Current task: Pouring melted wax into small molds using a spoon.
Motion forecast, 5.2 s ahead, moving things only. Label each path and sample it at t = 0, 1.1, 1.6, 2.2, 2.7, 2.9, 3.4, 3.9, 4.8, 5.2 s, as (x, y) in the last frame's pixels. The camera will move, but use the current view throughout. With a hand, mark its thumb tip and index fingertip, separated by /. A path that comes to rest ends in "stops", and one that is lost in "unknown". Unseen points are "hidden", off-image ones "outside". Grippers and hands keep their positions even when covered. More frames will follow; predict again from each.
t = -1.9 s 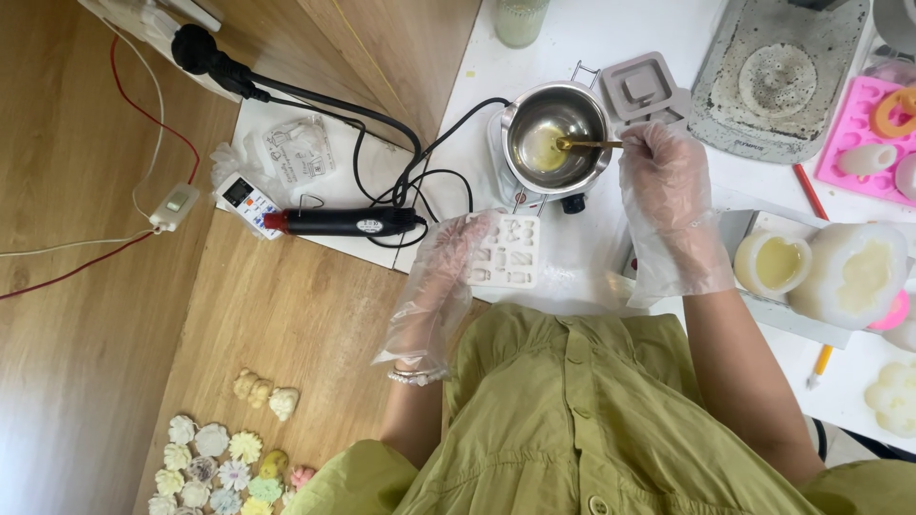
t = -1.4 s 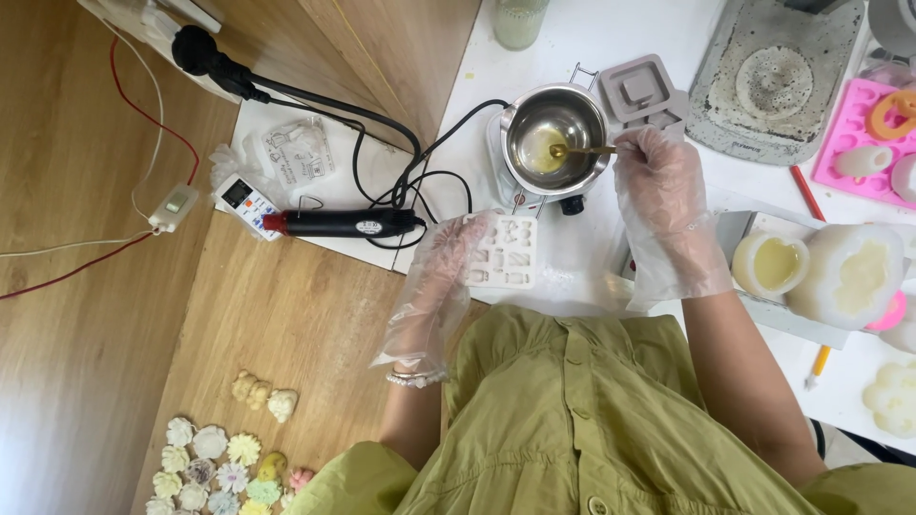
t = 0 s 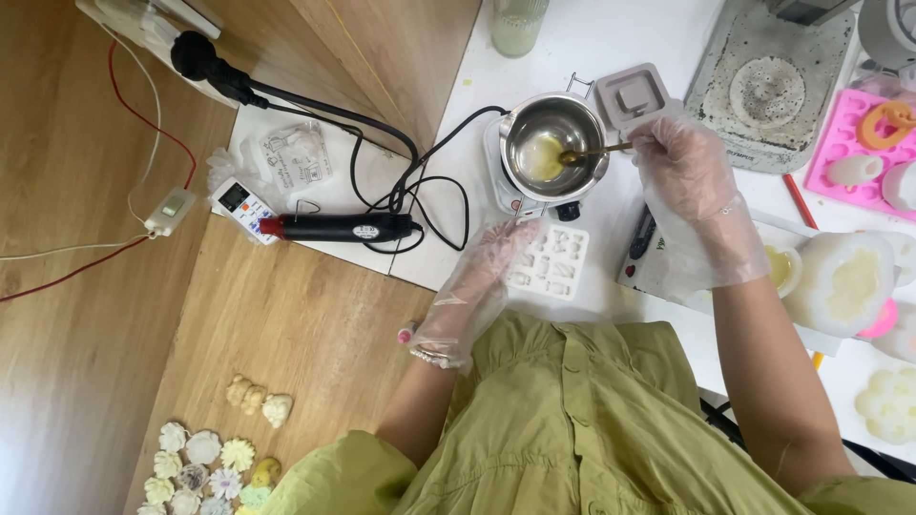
gold long-handled spoon: (603, 150) (606, 143) (598, 162) (606, 153) (606, 154) (609, 155) (637, 132) (626, 142) (652, 126) (606, 140)
small white silicone mold: (548, 260) (548, 260) (548, 260) (527, 252) (508, 234) (494, 224) (514, 196) (532, 186) (529, 186) (497, 192)
left hand: (529, 225)/(531, 226) (557, 232)/(540, 255) (549, 229)/(547, 234) (521, 224)/(526, 221) (484, 209)/(484, 182) (470, 198)/(473, 170) (484, 160)/(500, 181) (498, 150)/(516, 156) (495, 152)/(516, 159) (460, 166)/(478, 178)
right hand: (648, 140)/(637, 142) (650, 127)/(639, 139) (638, 137)/(628, 151) (655, 136)/(646, 145) (656, 143)/(646, 147) (659, 144)/(648, 150) (705, 118)/(695, 124) (691, 123)/(680, 129) (737, 129)/(709, 142) (658, 114)/(640, 133)

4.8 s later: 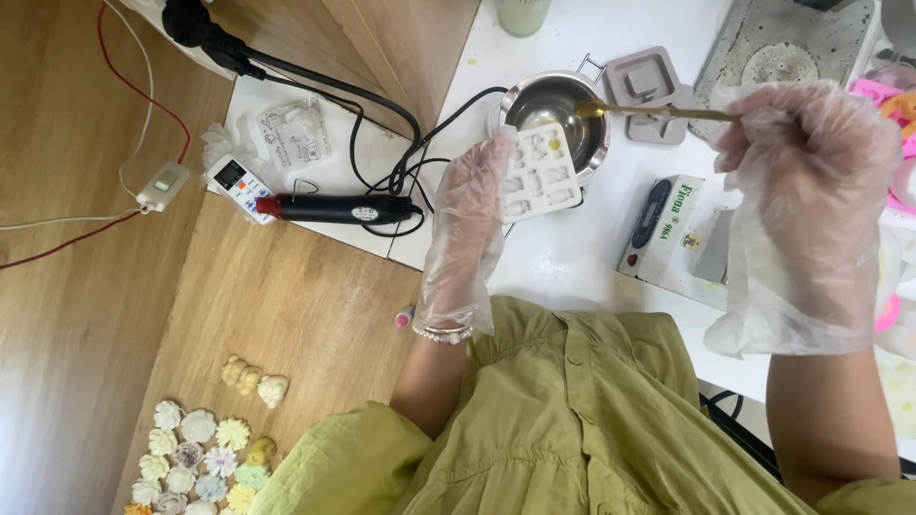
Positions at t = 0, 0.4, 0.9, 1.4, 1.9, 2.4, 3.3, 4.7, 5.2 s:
gold long-handled spoon: (666, 112) (613, 127) (606, 108) (602, 102) (611, 101) (611, 103) (621, 111) (615, 99) (642, 77)
small white silicone mold: (535, 172) (501, 178) (495, 210) (533, 229) (549, 239) (549, 239) (524, 221) (528, 153) (515, 192)
left hand: (500, 137)/(521, 145) (463, 151)/(481, 164) (474, 173)/(488, 181) (516, 190)/(527, 194) (529, 194)/(527, 199) (547, 205)/(555, 206) (513, 186)/(523, 192) (495, 109)/(511, 118) (494, 149)/(504, 171)
right hand: (754, 116)/(724, 129) (669, 101)/(649, 120) (654, 80)/(640, 94) (644, 57)/(623, 67) (648, 63)/(629, 66) (649, 66)/(633, 69) (672, 79)/(661, 87) (706, 82)/(674, 81) (721, 46)/(701, 65)

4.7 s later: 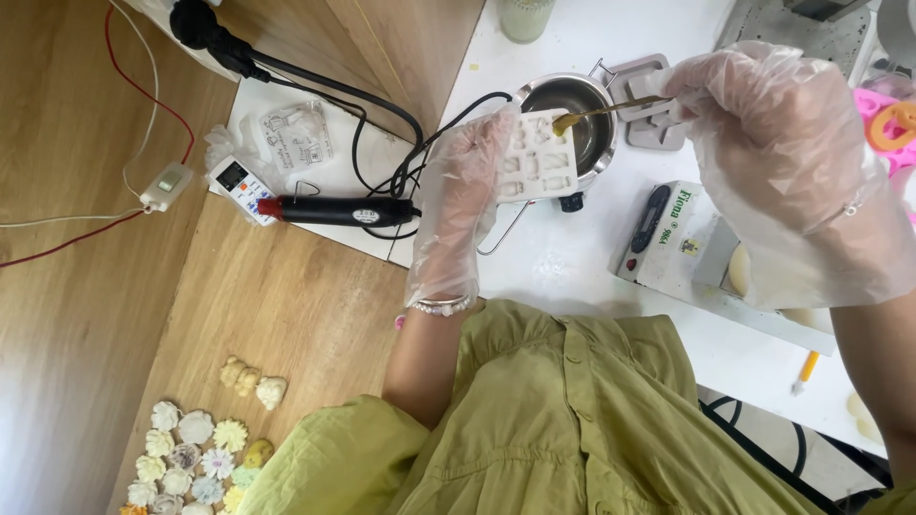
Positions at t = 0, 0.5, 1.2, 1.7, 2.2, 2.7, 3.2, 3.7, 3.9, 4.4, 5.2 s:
gold long-handled spoon: (621, 106) (646, 84) (614, 114) (617, 112) (605, 139) (619, 115) (617, 107) (640, 99) (640, 103) (650, 97) (622, 119)
small white silicone mold: (534, 157) (520, 196) (548, 242) (548, 242) (548, 242) (528, 230) (511, 185) (526, 169) (526, 168) (532, 169) (536, 233)
left hand: (501, 114)/(516, 123) (499, 153)/(508, 175) (520, 201)/(523, 200) (540, 203)/(543, 205) (537, 204)/(547, 212) (510, 201)/(506, 196) (488, 145)/(494, 157) (502, 122)/(508, 125) (502, 123)/(504, 126) (502, 132)/(507, 135) (517, 191)/(527, 200)
right hand: (712, 90)/(680, 88) (725, 55)/(705, 73) (665, 79)/(649, 92) (665, 83)/(648, 94) (648, 107)/(636, 123) (673, 83)/(661, 92) (692, 63)/(674, 78) (735, 47)/(714, 69) (736, 75)/(712, 90) (764, 75)/(729, 93) (670, 89)/(659, 103)

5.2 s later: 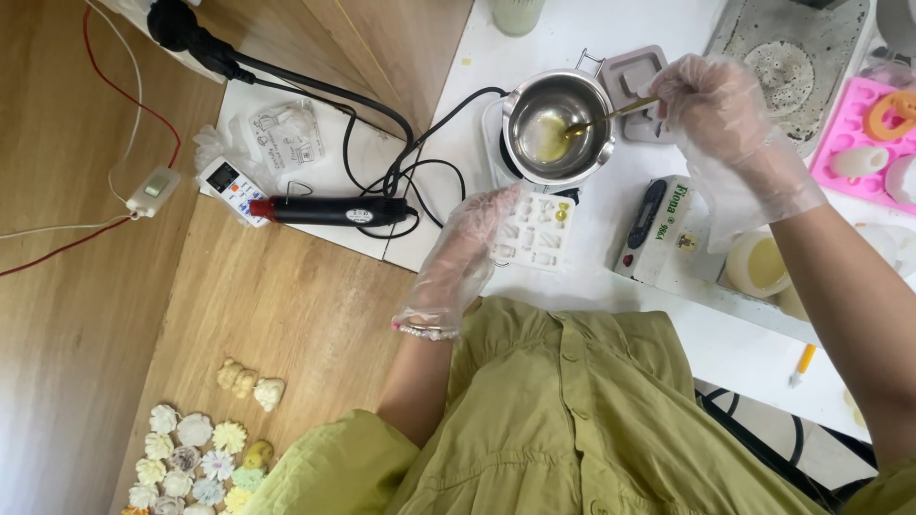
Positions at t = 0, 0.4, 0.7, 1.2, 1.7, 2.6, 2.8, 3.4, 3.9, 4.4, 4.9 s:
gold long-handled spoon: (618, 113) (618, 114) (619, 111) (612, 106) (604, 133) (632, 101) (626, 98) (632, 99) (617, 121) (655, 70) (623, 115)
small white silicone mold: (532, 230) (559, 241) (559, 241) (559, 241) (559, 241) (508, 169) (518, 149) (531, 146) (530, 150) (523, 180) (525, 237)
left hand: (513, 188)/(524, 196) (533, 197)/(545, 204) (549, 197)/(555, 200) (560, 202)/(562, 210) (554, 202)/(556, 212) (486, 127)/(499, 159) (495, 106)/(502, 124) (506, 94)/(517, 115) (501, 101)/(516, 119) (502, 138)/(513, 165) (511, 186)/(525, 200)
right hand: (667, 82)/(656, 96) (669, 88)/(658, 100) (671, 85)/(657, 99) (658, 70)/(645, 87) (654, 97)/(640, 114) (705, 63)/(691, 70) (702, 58)/(687, 68) (722, 69)/(695, 75) (707, 110)/(672, 118) (744, 33)/(723, 61) (680, 92)/(665, 101)

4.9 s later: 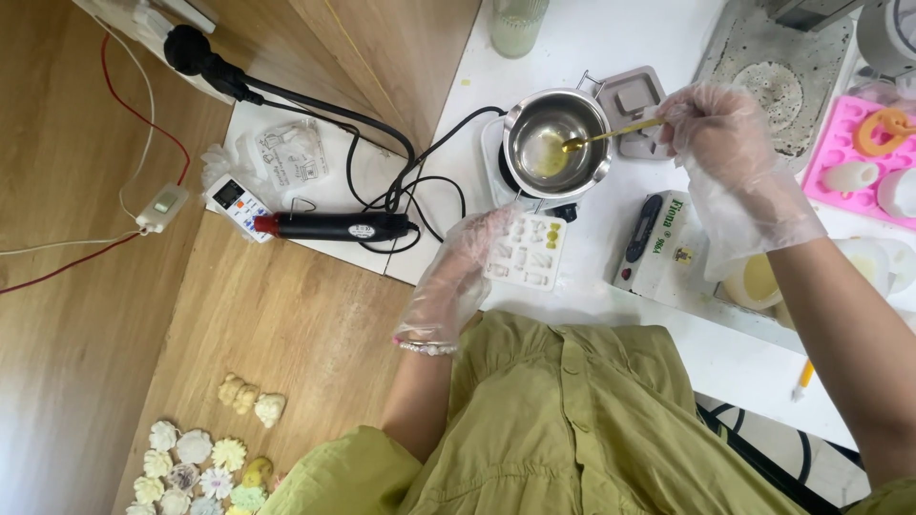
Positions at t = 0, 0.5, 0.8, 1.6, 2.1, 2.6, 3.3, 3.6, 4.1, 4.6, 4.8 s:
gold long-handled spoon: (620, 132) (619, 133) (617, 123) (610, 147) (628, 123) (630, 120) (622, 122) (600, 129) (639, 99) (614, 139) (618, 132)
small white silicone mold: (525, 250) (552, 257) (552, 257) (534, 254) (515, 226) (522, 174) (520, 173) (510, 173) (506, 202) (538, 257) (548, 256)
left hand: (511, 200)/(525, 214) (538, 207)/(547, 214) (539, 214)/(551, 214) (520, 212)/(528, 215) (493, 184)/(505, 198) (494, 122)/(519, 139) (498, 123)/(511, 151) (483, 124)/(506, 149) (480, 161)/(502, 176) (526, 211)/(542, 224) (535, 212)/(550, 226)
right hand: (675, 110)/(660, 118) (669, 106)/(654, 121) (662, 102)/(659, 126) (664, 123)/(650, 133) (693, 96)/(681, 102) (699, 81)/(685, 95) (699, 97)/(670, 106) (692, 109)/(657, 117) (722, 72)/(700, 90) (671, 115)/(654, 131) (676, 114)/(656, 128)

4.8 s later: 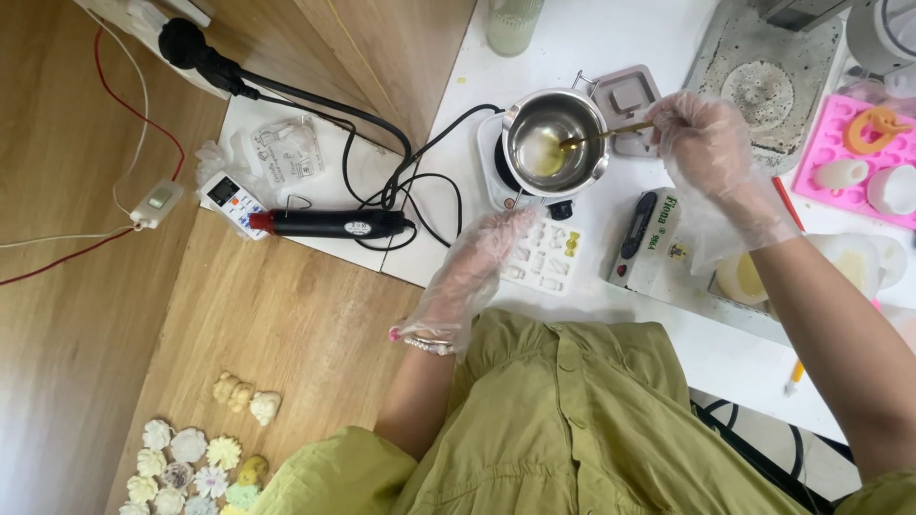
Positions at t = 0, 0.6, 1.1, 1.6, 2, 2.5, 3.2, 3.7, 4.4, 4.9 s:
gold long-handled spoon: (611, 133) (609, 120) (595, 151) (604, 136) (613, 129) (597, 130) (581, 140) stops
small white silicone mold: (541, 255) (541, 255) (541, 255) (519, 253) (500, 234) (500, 182) (500, 179) (496, 179) stops
steel melting pot: (555, 143) (563, 140) (563, 135) (533, 136) stops
left hand: (529, 212)/(544, 226) (541, 208)/(547, 220) (546, 208)/(551, 220) (505, 211)/(511, 211) (481, 198)/(491, 202) (470, 137)/(490, 154) (466, 136)/(485, 142) (466, 136)/(484, 146) stops
right hand: (667, 115)/(649, 129) (653, 108)/(651, 122) (636, 123)/(627, 136) (657, 114)/(646, 122) (678, 105)/(666, 111) (672, 97)/(653, 108) (683, 127)/(645, 132) (682, 131)/(642, 134) (683, 138)/(647, 142) (677, 141)/(641, 144)

